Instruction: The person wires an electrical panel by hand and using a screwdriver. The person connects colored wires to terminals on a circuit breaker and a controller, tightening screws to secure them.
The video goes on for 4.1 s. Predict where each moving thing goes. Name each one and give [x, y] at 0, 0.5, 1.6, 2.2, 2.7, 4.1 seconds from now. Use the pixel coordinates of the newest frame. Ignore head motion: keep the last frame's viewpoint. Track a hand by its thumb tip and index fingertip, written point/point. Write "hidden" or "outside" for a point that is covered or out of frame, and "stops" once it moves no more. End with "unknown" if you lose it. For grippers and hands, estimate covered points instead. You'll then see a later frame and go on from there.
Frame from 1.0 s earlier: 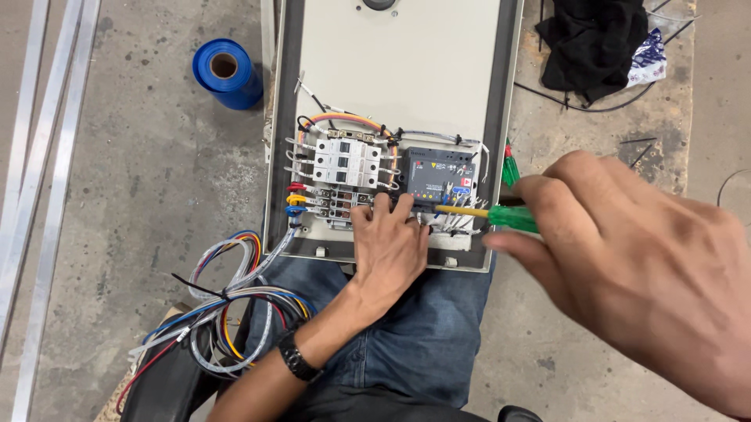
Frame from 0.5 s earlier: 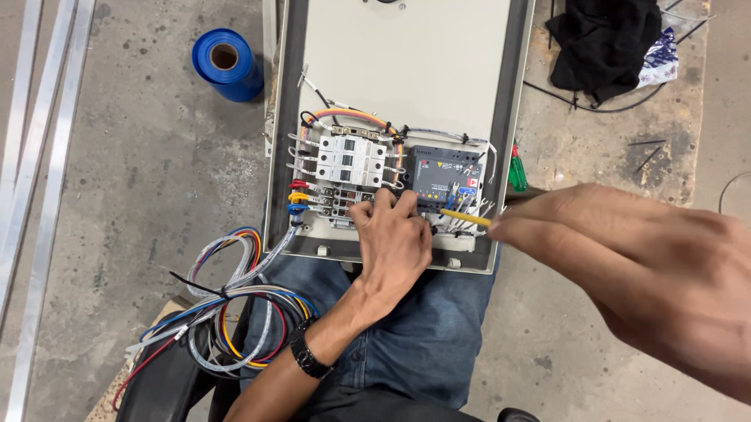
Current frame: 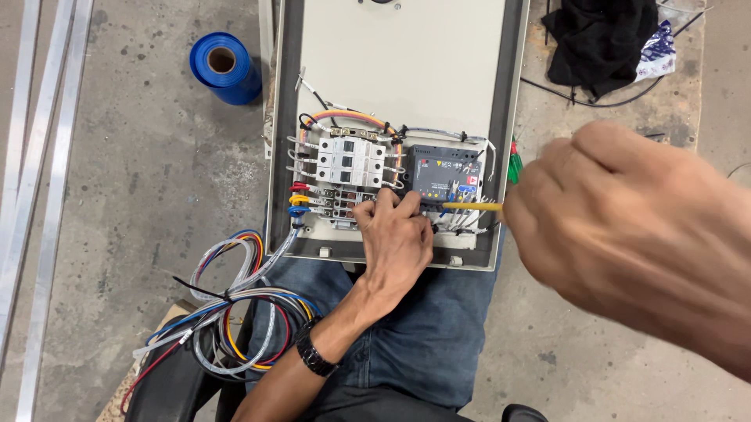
screwdriver with yellow shaft and green handle: [498, 207] [494, 197] [478, 217] [466, 208] [467, 219] [660, 137]
right hand: [562, 207]/[594, 195] [568, 206]/[577, 187] [536, 232]/[556, 217] [538, 223]/[574, 214] [512, 223]/[563, 222] [681, 180]/[670, 164]

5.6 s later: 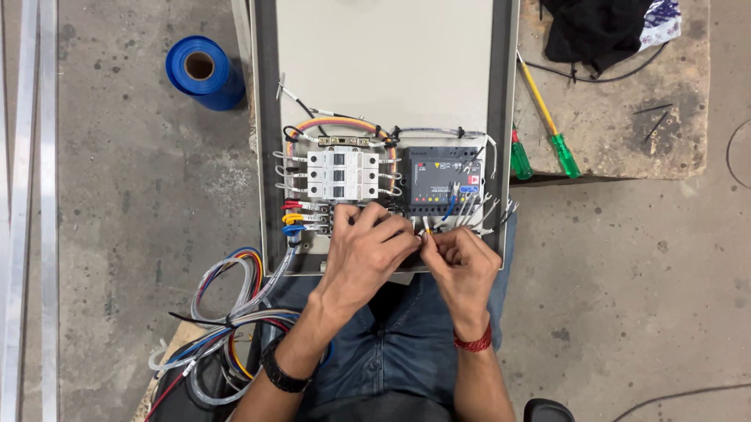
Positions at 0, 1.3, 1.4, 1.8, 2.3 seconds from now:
left hand: [413, 249]/[413, 242] [412, 230]/[404, 200] [416, 234]/[403, 201] [423, 240]/[396, 209] [416, 242]/[401, 209]
right hand: [428, 235]/[438, 242] [424, 221]/[425, 208] [424, 223]/[425, 207] [435, 234]/[443, 219] [431, 237]/[439, 230]

